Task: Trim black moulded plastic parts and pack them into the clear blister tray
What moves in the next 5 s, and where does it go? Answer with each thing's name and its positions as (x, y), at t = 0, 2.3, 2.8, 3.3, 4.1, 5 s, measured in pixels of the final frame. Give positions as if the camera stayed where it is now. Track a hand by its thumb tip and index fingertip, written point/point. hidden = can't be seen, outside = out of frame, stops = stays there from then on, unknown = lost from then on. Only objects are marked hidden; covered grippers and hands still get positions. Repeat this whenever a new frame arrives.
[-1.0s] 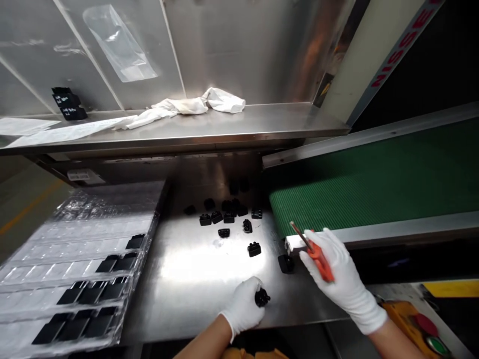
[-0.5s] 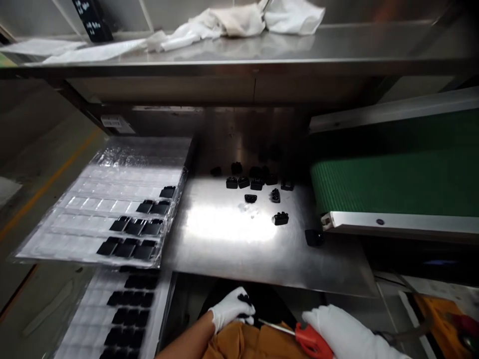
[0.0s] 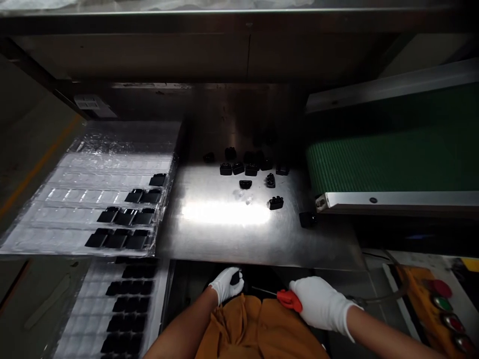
red air blow gun: (290, 300) (284, 292) (282, 291) (286, 285) (287, 295) (391, 201)
black moulded plastic part: (236, 278) hidden (233, 270) (245, 278) (234, 277) (248, 267)
right hand: (301, 305)/(298, 301) (293, 298)/(292, 295) (290, 297)/(290, 293) (302, 296)/(297, 290) (302, 304)/(296, 296) (367, 198)/(383, 200)

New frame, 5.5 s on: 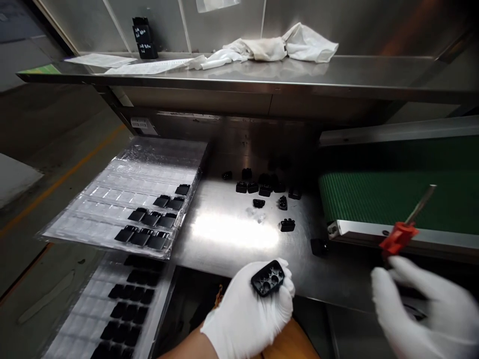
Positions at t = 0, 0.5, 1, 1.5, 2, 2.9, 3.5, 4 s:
black moulded plastic part: (268, 278) (272, 296) (267, 301) (266, 280) (257, 272) (247, 262) (249, 262) (238, 261)
left hand: (277, 267)/(281, 264) (280, 273)/(290, 288) (277, 277)/(286, 300) (282, 292)/(264, 249) (259, 301)/(265, 253) (240, 255)/(256, 254) (236, 245)/(260, 258) (248, 257)/(256, 254)
right hand: (371, 271)/(385, 258) (295, 297)/(280, 279) (287, 302)/(274, 281) (287, 293)/(281, 280) (278, 281)/(271, 274) (264, 269)/(251, 243) (264, 264)/(258, 252) (255, 270)/(251, 255)

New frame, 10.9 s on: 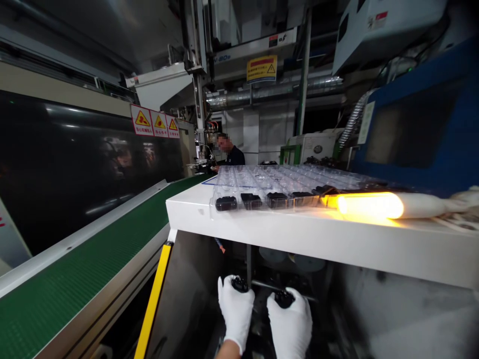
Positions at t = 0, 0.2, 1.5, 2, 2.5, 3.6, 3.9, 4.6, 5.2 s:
black moulded plastic part: (239, 284) (238, 284) outside hidden hidden hidden hidden hidden hidden
black moulded plastic part: (284, 298) (283, 298) outside hidden hidden hidden hidden hidden hidden
left hand: (244, 289)/(242, 285) (244, 288)/(242, 284) outside unknown
right hand: (275, 293)/(283, 290) (276, 292)/(284, 289) outside/(201, 358) unknown

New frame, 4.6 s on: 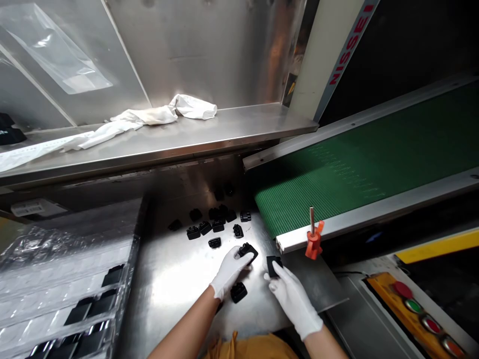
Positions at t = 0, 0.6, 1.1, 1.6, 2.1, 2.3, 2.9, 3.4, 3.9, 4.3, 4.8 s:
black moulded plastic part: (248, 252) (245, 297) (255, 354) outside outside outside outside outside outside outside outside
black moulded plastic part: (274, 266) (274, 306) outside outside outside hidden hidden outside outside outside outside
left hand: (252, 252)/(250, 254) (240, 298)/(254, 311) outside outside unknown
right hand: (273, 262)/(267, 264) (281, 306)/(265, 312) outside outside unknown

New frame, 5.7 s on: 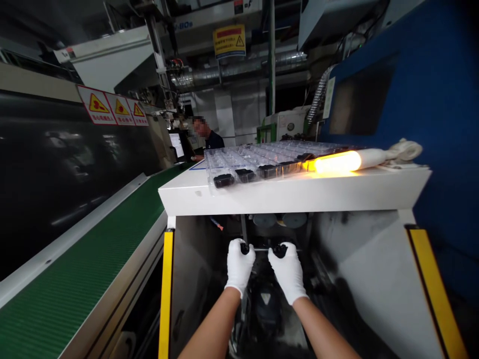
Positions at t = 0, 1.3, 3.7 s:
right hand: (271, 249)/(278, 247) (273, 245)/(279, 247) outside

